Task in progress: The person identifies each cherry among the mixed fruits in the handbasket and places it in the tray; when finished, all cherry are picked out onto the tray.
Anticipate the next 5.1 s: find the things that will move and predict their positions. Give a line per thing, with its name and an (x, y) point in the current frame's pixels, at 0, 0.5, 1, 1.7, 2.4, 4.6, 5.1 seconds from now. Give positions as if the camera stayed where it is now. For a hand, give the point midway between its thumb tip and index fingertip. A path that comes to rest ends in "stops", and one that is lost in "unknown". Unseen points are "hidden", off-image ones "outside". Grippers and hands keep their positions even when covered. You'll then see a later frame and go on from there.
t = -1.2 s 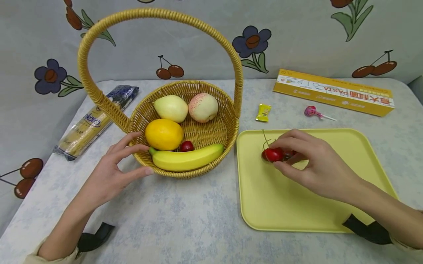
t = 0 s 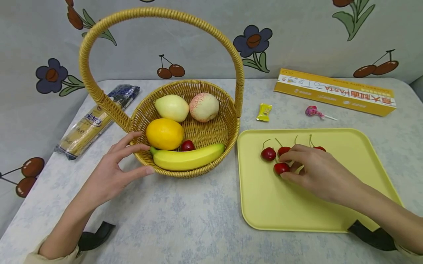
red cherry: (188, 146) (188, 146) (188, 146) (188, 146) (186, 146) (210, 150) (254, 154)
right hand: (283, 172) (284, 171) (271, 161) (207, 153) (188, 147) (208, 152) (251, 160)

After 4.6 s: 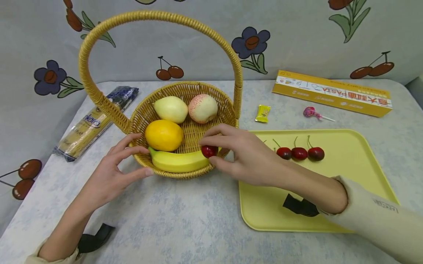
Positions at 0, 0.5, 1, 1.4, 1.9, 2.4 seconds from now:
red cherry: (210, 151) (253, 155) (291, 160) (308, 168) (316, 172) hidden
right hand: (207, 153) (250, 160) (289, 165) (304, 174) (313, 177) unknown

